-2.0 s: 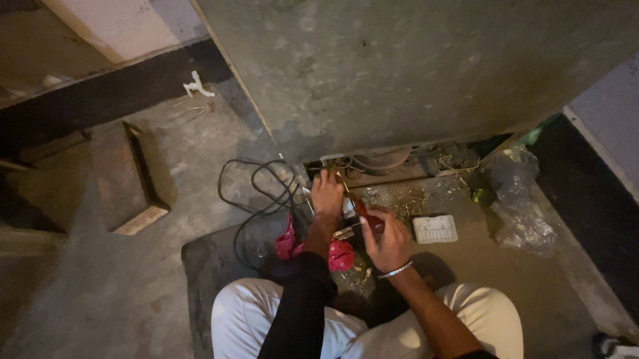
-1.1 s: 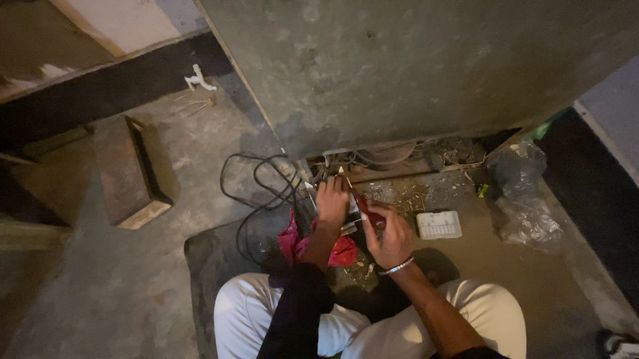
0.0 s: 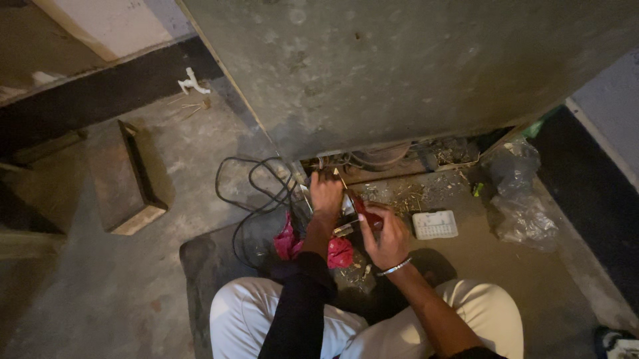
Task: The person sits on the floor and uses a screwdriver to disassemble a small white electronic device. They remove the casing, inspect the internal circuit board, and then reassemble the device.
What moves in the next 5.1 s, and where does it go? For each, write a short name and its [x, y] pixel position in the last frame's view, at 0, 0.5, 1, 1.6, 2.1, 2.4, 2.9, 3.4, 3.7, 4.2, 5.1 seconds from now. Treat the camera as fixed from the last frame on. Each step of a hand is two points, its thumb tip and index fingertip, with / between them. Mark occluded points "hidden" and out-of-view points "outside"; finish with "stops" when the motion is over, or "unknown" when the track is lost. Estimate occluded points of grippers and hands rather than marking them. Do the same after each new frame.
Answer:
red-handled screwdriver: [354, 199] [354, 199] [354, 199] [354, 201] [354, 200] [355, 199] [361, 211] [366, 217] [366, 213] [367, 210] [379, 225]
left hand: [336, 188]/[334, 195] [334, 189]/[333, 196] [335, 187]/[335, 193] [342, 189]/[333, 192] [333, 188]/[333, 190] [338, 186]/[338, 179] [316, 212]/[314, 204] [329, 243]/[327, 234] [350, 251]/[350, 243] [357, 257]/[355, 249] [338, 249]/[329, 230]
right hand: [362, 217]/[372, 208] [362, 218]/[371, 209] [363, 218]/[372, 209] [361, 218]/[370, 210] [360, 220]/[370, 211] [362, 217]/[372, 209] [365, 219]/[375, 210] [374, 230]/[383, 218] [376, 225]/[384, 214] [377, 219]/[384, 210] [390, 234]/[400, 224]

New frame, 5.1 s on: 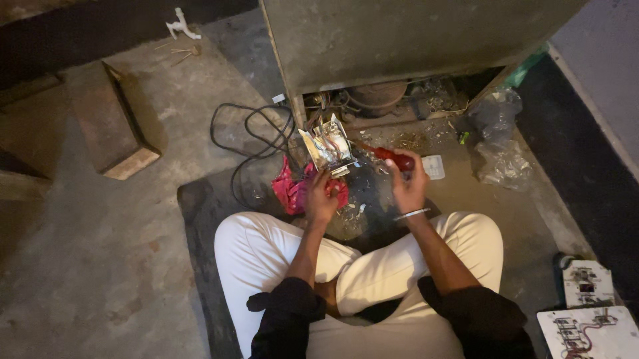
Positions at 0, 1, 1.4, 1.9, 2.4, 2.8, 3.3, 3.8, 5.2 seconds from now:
red-handled screwdriver: [379, 153] [385, 153] [367, 147] [361, 146] [369, 148] [368, 148] [372, 150] [379, 146] [386, 147]
left hand: [336, 188]/[328, 170] [338, 197]/[332, 174] [341, 197]/[333, 173] [341, 199]/[333, 175] [341, 199]/[332, 173] [340, 195]/[329, 172] [342, 194]/[329, 169] [344, 169]/[318, 152] [345, 147]/[309, 145]
right hand: [390, 161]/[399, 152] [400, 152]/[407, 147] [376, 163]/[380, 147] [375, 167]/[372, 145] [381, 156]/[387, 145] [385, 152]/[390, 145] [397, 149]/[394, 150] [393, 151]/[402, 145] [399, 152]/[408, 144]

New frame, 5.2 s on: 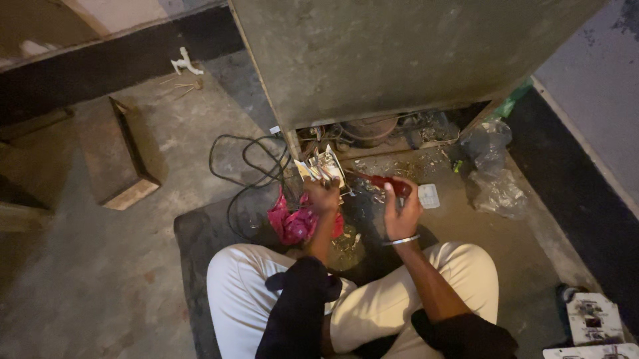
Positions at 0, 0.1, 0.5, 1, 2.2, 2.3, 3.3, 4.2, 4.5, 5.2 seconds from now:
left hand: [340, 177]/[305, 175] [343, 175]/[304, 176] [346, 171]/[312, 168] [340, 175]/[297, 168] [337, 176]/[293, 169] [339, 179]/[293, 172] [337, 179]/[294, 170] [341, 179]/[293, 171] [344, 179]/[298, 174] [326, 194]/[316, 191]
right hand: [388, 186]/[397, 178] [388, 186]/[396, 177] [388, 183]/[396, 176] [388, 184]/[396, 177] [387, 184]/[395, 177] [387, 184]/[396, 177] [376, 191]/[385, 186] [390, 188]/[398, 184] [389, 187]/[396, 181] [385, 189]/[392, 183]

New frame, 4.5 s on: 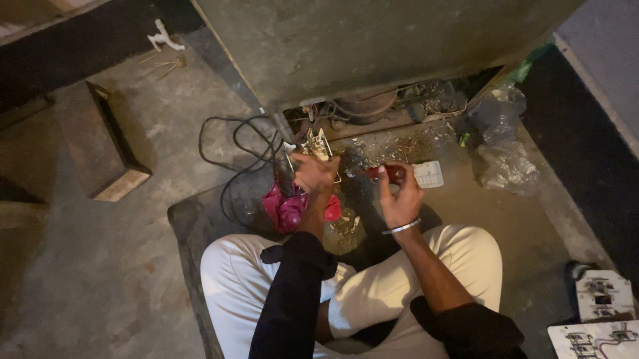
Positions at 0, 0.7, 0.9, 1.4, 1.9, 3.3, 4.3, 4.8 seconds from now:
red-handled screwdriver: [370, 173] [365, 173] [362, 175] [362, 175] [356, 178] [354, 182] [354, 182] [400, 171]
left hand: [338, 159]/[289, 155] [319, 176]/[309, 173] [329, 182]/[312, 176] [322, 178]/[312, 180] [308, 187]/[310, 180] [314, 190]/[310, 169] [324, 190]/[313, 180] [309, 193]/[314, 182]
right hand: [383, 170]/[391, 163] [379, 172]/[387, 165] [376, 173]/[385, 167] [376, 173]/[384, 167] [369, 177]/[377, 169] [365, 183]/[375, 175] [361, 183]/[371, 175] [423, 175]/[429, 170]

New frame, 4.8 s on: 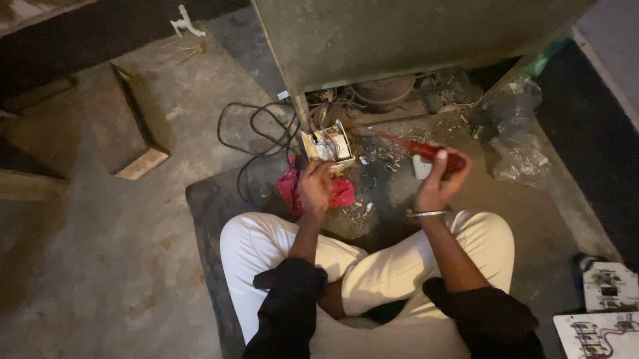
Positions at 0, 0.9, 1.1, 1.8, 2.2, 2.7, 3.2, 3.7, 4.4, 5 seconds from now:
red-handled screwdriver: [420, 150] [420, 156] [405, 157] [392, 158] [393, 160] [393, 157] [378, 166] [365, 169] [358, 166] [355, 160]
small white electronic device with wires: [327, 147] [331, 160] [328, 164] [328, 162] [328, 163] [328, 164] [329, 165] [332, 160] stops
left hand: [327, 173]/[332, 163] [303, 162]/[306, 161] [301, 166]/[305, 164] [320, 153]/[312, 146] [324, 154]/[313, 147] [326, 157]/[318, 154] [329, 157]/[322, 154] [341, 163]/[326, 152] [345, 166]/[330, 152] [346, 166]/[331, 148]
right hand: [443, 153]/[449, 149] [459, 156]/[455, 158] [439, 153]/[439, 155] [426, 153]/[424, 154] [425, 154]/[423, 154] [428, 153]/[427, 153] [391, 175]/[390, 165] [367, 186]/[370, 173] [367, 186]/[361, 167] [370, 187]/[363, 167]

